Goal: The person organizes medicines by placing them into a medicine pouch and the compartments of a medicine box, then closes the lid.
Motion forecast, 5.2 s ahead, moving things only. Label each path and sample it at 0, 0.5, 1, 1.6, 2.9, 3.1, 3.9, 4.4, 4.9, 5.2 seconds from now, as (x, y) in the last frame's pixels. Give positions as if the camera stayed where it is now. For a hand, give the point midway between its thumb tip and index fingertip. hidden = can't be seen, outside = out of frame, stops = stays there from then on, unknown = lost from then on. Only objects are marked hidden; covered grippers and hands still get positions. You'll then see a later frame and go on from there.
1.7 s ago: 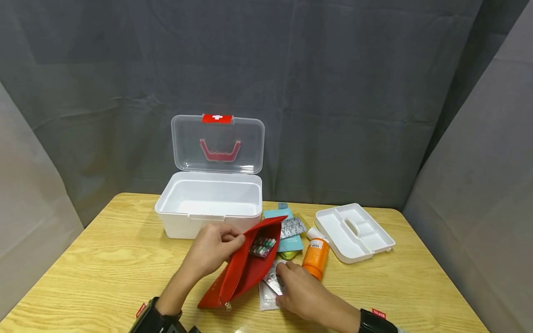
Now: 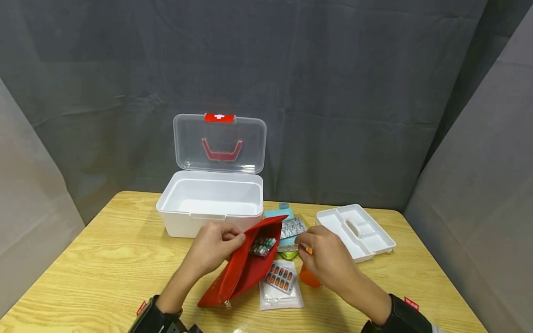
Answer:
silver blister pack of tablets: (287, 248) (272, 252) (255, 271) (248, 279) (247, 263) stops
right hand: (307, 246) (292, 248) (271, 263) (263, 270) (281, 255) (288, 246) (298, 229) (294, 226) stops

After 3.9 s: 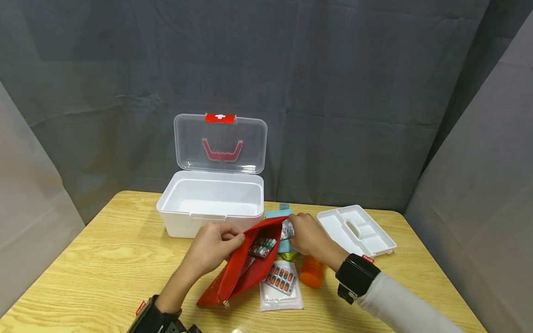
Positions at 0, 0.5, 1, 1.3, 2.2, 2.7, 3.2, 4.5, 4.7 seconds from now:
right hand: (298, 229) (294, 227) (292, 225) (293, 226) (296, 223) (301, 225) (302, 225) (313, 226) (313, 231)

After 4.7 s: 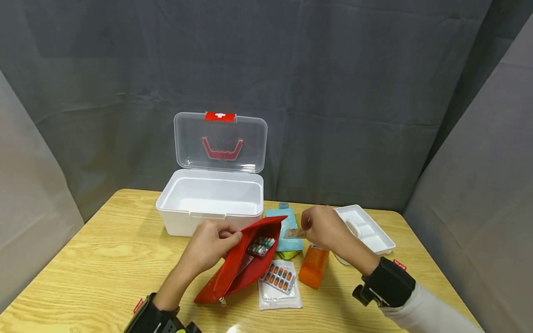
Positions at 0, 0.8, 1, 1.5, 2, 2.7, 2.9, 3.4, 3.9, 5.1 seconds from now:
foil blister pack of yellow-orange pills: (296, 233) (282, 247) (279, 246) (259, 252) (250, 258) (248, 261) (248, 260) (250, 259) (252, 255) hidden
right hand: (312, 230) (302, 240) (296, 241) (278, 247) (267, 250) (262, 249) (262, 249) (263, 248) (266, 247) (284, 262)

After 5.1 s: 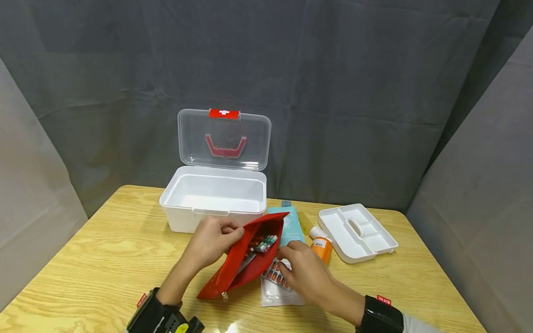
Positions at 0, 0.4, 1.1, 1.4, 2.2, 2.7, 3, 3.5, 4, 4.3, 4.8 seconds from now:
blister pack of orange capsules: (277, 274) (274, 271) (274, 271) (273, 271) (276, 270) (278, 268) (278, 267) (278, 269) (281, 266) (282, 264) (286, 261)

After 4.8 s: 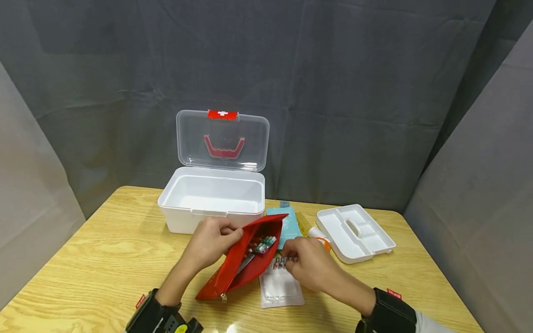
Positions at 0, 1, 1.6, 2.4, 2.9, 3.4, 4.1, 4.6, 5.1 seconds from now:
blister pack of orange capsules: (284, 262) (269, 255) (250, 271) (245, 277) (247, 267) stops
white gauze packet: (281, 283) (281, 283) (281, 283) (281, 283) (281, 283) (281, 283) (281, 283) (281, 283) (268, 285)
right hand: (295, 258) (281, 253) (264, 267) (261, 273) (262, 272) (272, 266) (299, 237) (287, 259) (274, 276)

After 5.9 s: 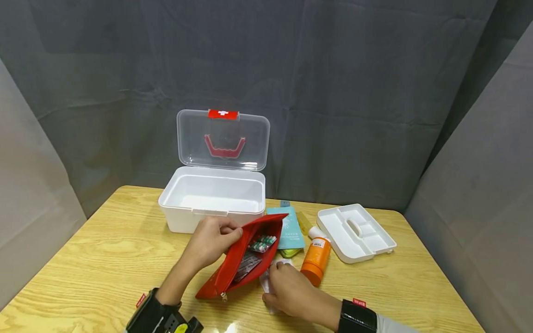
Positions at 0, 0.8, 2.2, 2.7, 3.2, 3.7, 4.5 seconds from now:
white gauze packet: (269, 282) (267, 280) hidden hidden hidden (253, 248) (253, 248)
right hand: (276, 285) (286, 292) (301, 255) (297, 242) (281, 242) (274, 238) (272, 243)

